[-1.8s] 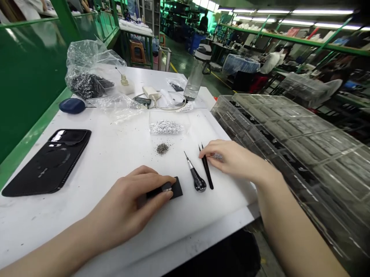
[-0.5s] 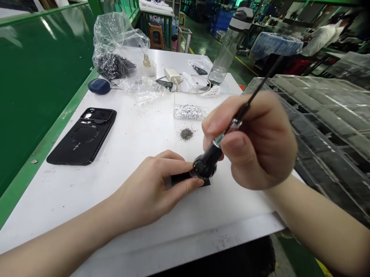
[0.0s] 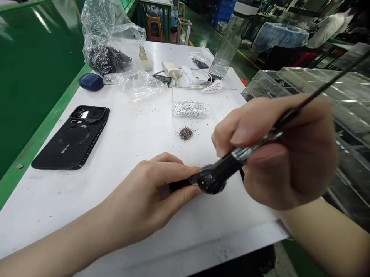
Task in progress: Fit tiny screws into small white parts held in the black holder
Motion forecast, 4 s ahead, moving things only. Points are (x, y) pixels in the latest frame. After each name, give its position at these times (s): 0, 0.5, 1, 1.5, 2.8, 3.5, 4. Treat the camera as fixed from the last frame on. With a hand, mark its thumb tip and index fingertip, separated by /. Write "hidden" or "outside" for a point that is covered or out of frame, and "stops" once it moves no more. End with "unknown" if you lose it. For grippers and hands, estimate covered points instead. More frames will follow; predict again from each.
black bulb-handled screwdriver: (240, 156) (234, 164) (231, 168) (225, 167) stops

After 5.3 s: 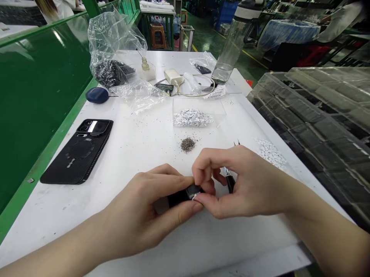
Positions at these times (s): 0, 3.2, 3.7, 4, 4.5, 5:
black tweezers: hidden (230, 134) (232, 136) (233, 141) (235, 156) (236, 158)
right hand: (197, 202)/(201, 191) (198, 145)/(199, 149) (203, 156)/(204, 154) (204, 164)/(208, 159) (203, 190)/(203, 184) (204, 191)/(203, 185)

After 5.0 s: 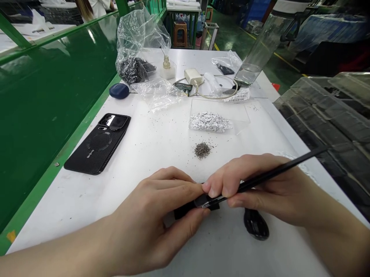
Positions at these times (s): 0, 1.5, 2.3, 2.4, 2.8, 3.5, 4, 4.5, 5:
black tweezers: (266, 176) (265, 173) (264, 172) (265, 174) (278, 180) (249, 176) (252, 178) (283, 162) (277, 173)
small white plastic part: (205, 205) (205, 206) (205, 204) (206, 204) (206, 205) (200, 194) (200, 195) (203, 200) (204, 202)
left hand: (199, 206)/(203, 220) (202, 206)/(212, 221) (203, 205)/(206, 222) (202, 206)/(207, 223) (203, 207)/(212, 220) (197, 195)/(218, 191) (196, 197)/(218, 193) (197, 200)/(219, 193) (199, 204)/(205, 214)
right hand: (221, 207)/(223, 201) (225, 204)/(227, 196) (220, 202)/(224, 197) (221, 202)/(224, 199) (222, 207)/(224, 208) (224, 207)/(225, 210) (226, 208)/(227, 211) (235, 192)/(238, 192) (224, 205)/(222, 203)

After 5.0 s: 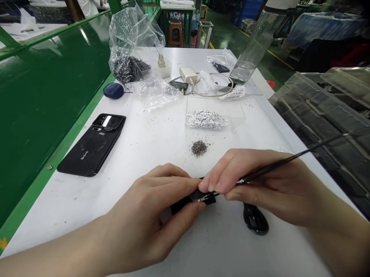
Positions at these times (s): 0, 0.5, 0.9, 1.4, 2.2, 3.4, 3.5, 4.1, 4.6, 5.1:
left hand: (196, 202)/(202, 212) (197, 201)/(201, 219) (198, 201)/(201, 217) (197, 201)/(205, 217) (197, 200)/(207, 216) (198, 200)/(196, 216) (198, 199)/(195, 217) (199, 202)/(200, 217) stops

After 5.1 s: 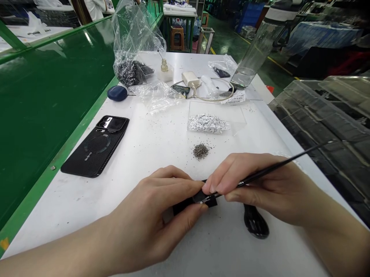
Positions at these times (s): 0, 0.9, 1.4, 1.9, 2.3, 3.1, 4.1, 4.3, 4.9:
black tweezers: (267, 170) (266, 171) (272, 178) (256, 141) (247, 149) (271, 152) (271, 172) (273, 155) (248, 153)
left hand: (201, 201)/(201, 220) (202, 202)/(206, 219) (200, 205)/(205, 216) (195, 202)/(223, 194) (193, 201)/(221, 186) (198, 202)/(221, 198) (197, 204)/(211, 209) (196, 205)/(210, 205) (195, 203)/(222, 195)
right hand: (219, 201)/(216, 199) (221, 201)/(219, 199) (221, 209)/(219, 210) (217, 146)/(214, 152) (216, 152)/(207, 152) (234, 170)/(230, 165) (226, 204)/(217, 199) (225, 174)/(221, 171) (214, 161)/(207, 163)

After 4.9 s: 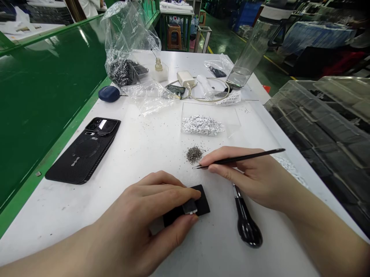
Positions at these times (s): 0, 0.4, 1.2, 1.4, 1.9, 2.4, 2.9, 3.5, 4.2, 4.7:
black tweezers: (242, 158) (242, 157) (238, 157) (233, 158) (232, 157) (268, 156) (266, 186) (264, 186) (263, 189) (250, 147)
left hand: (186, 212)/(214, 204) (186, 212)/(214, 205) (186, 211)/(213, 203) (183, 207)/(214, 199) (184, 208)/(212, 201) (186, 212)/(208, 207) (190, 214)/(200, 220) (189, 214)/(200, 216) (192, 216)/(202, 222) (189, 212)/(210, 201)
right hand: (207, 166)/(200, 168) (207, 166)/(201, 167) (207, 166)/(200, 167) (207, 165)/(199, 167) (207, 164)/(199, 168) (225, 171)/(219, 172) (220, 213)/(209, 216) (217, 210)/(208, 213) (218, 216)/(208, 220) (211, 155)/(211, 155)

